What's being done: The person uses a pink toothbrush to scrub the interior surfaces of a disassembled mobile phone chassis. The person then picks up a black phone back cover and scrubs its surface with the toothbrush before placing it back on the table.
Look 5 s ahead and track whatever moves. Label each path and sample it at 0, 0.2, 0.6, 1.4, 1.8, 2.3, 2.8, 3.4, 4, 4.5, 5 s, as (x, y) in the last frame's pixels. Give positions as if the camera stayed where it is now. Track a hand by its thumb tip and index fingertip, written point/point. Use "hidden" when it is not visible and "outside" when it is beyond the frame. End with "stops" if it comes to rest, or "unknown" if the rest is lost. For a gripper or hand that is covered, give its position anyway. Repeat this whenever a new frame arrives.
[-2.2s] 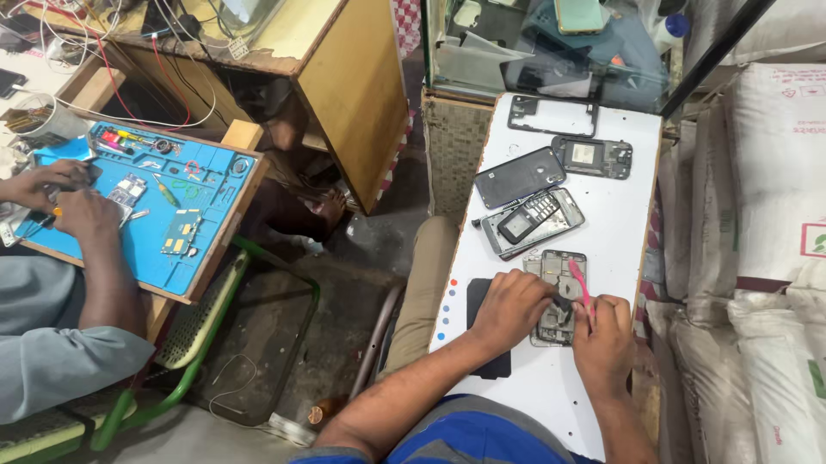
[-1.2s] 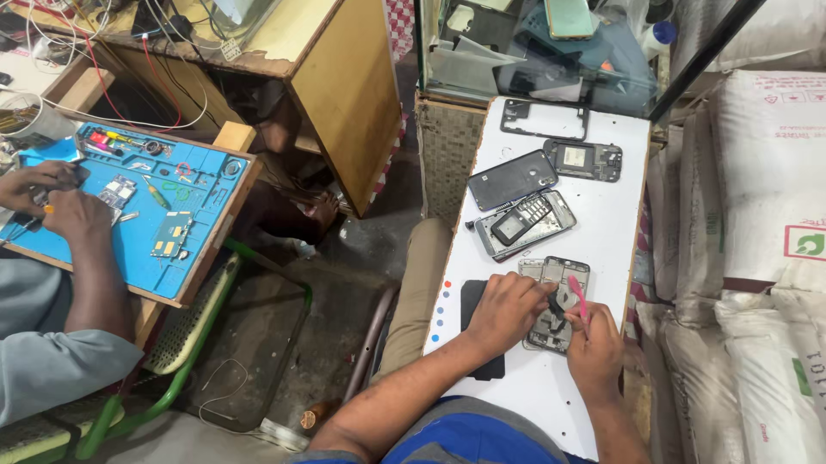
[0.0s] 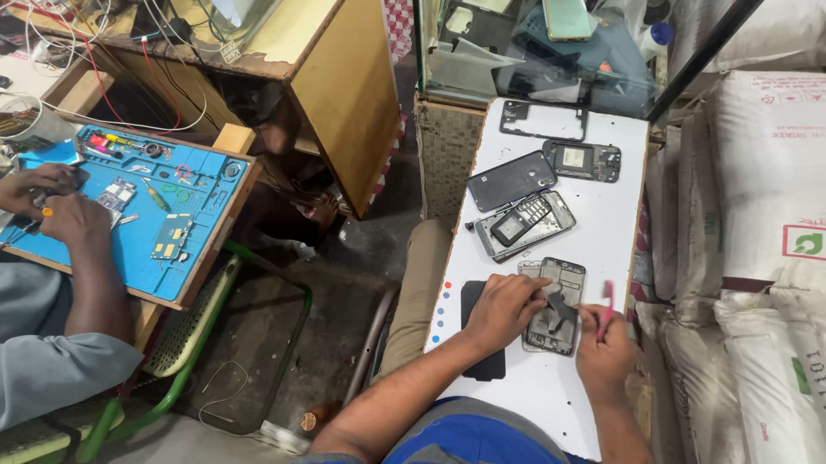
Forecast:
pink toothbrush: (607, 313) (619, 310) (566, 310) (579, 317) (574, 323) (595, 319) (600, 316) (596, 321) (575, 328) (578, 324) (567, 317)
small black flex strip: (561, 307) (577, 305) (547, 302) (552, 315) (554, 323) (566, 321) (568, 320) (565, 319) (554, 318) stops
left hand: (541, 306)/(550, 282) (541, 300)/(544, 285) (536, 302)/(542, 283) (551, 321)/(552, 302) (550, 324)/(554, 312) (546, 323)/(552, 313) (546, 326)/(552, 319) (546, 324)/(552, 318) (550, 321)/(551, 302) (551, 324)/(557, 314) (548, 325)/(550, 316)
right hand: (583, 313)/(587, 310) (590, 307)/(597, 299) (558, 318)/(567, 313) (565, 318)/(568, 308) (560, 326)/(567, 310) (565, 322)/(578, 318) (567, 322)/(579, 315) (560, 328)/(572, 310) (558, 330)/(564, 311) (564, 328)/(572, 306) (555, 330)/(567, 303)

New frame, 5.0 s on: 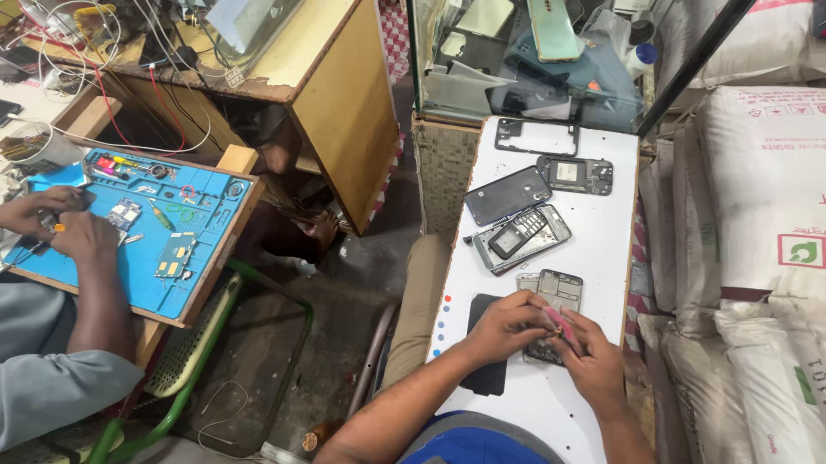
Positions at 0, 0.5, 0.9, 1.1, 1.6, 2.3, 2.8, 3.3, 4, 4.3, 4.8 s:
pink toothbrush: (564, 327) (566, 331) (567, 332) (568, 331) (574, 334) (587, 334) (579, 336) (573, 327) (577, 329) (574, 332) (583, 337)
left hand: (545, 335)/(547, 325) (544, 335)/(546, 329) (545, 334)/(542, 325) (545, 333)/(546, 325) (548, 336)/(548, 325) (555, 352)/(553, 328) (556, 349)/(551, 330) (551, 344)/(548, 326) stops
right hand: (553, 341)/(564, 314) (554, 340)/(556, 323) (555, 340)/(556, 321) (555, 338)/(559, 319) (563, 334)/(565, 319) (564, 335)/(567, 329) (562, 337)/(564, 339) (561, 337)/(564, 330) stops

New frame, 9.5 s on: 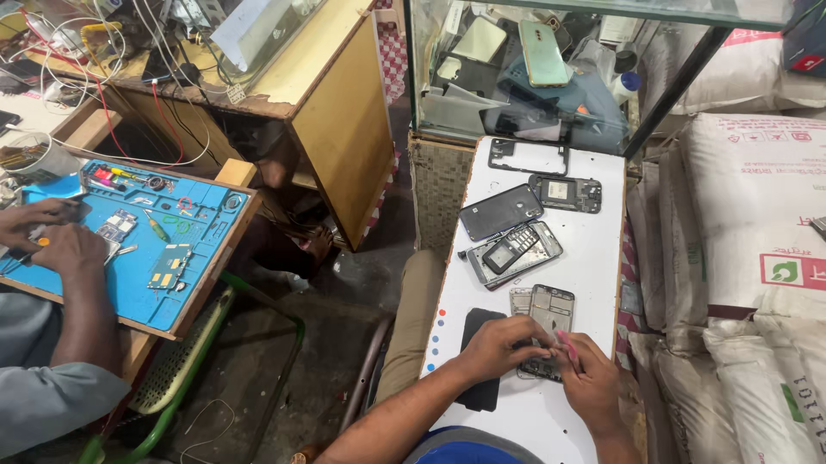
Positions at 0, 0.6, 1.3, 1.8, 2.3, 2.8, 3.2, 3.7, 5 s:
pink toothbrush: (569, 347) (572, 350) (570, 353) (573, 355) (570, 355) (568, 353) (569, 352) (572, 353) (553, 357)

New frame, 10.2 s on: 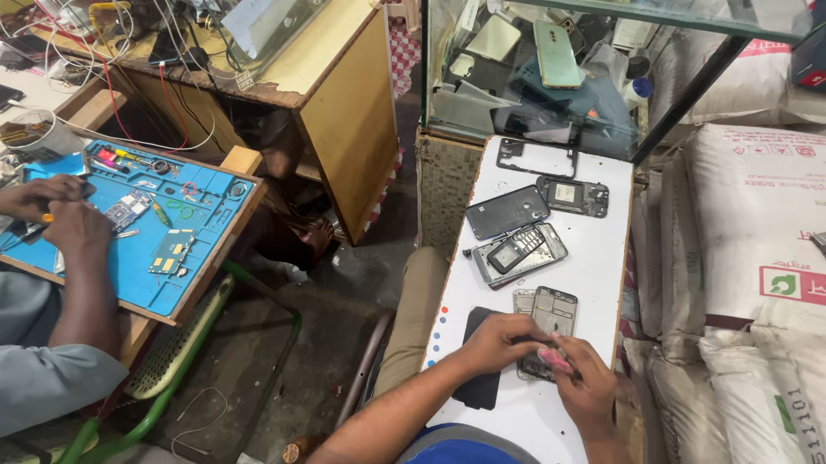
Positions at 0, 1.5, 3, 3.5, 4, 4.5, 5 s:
pink toothbrush: (554, 360) (598, 363) (597, 347) (564, 358) (557, 351) (562, 350) (560, 358)
small black flex strip: hidden (570, 345) (569, 331) (547, 338) (543, 334) (545, 335) (545, 341)
right hand: (552, 358)/(556, 336) (571, 344)/(573, 354) (569, 336)/(577, 332) (551, 350)/(562, 335) (550, 344)/(553, 333) (557, 343)/(557, 338) (553, 347)/(552, 342)

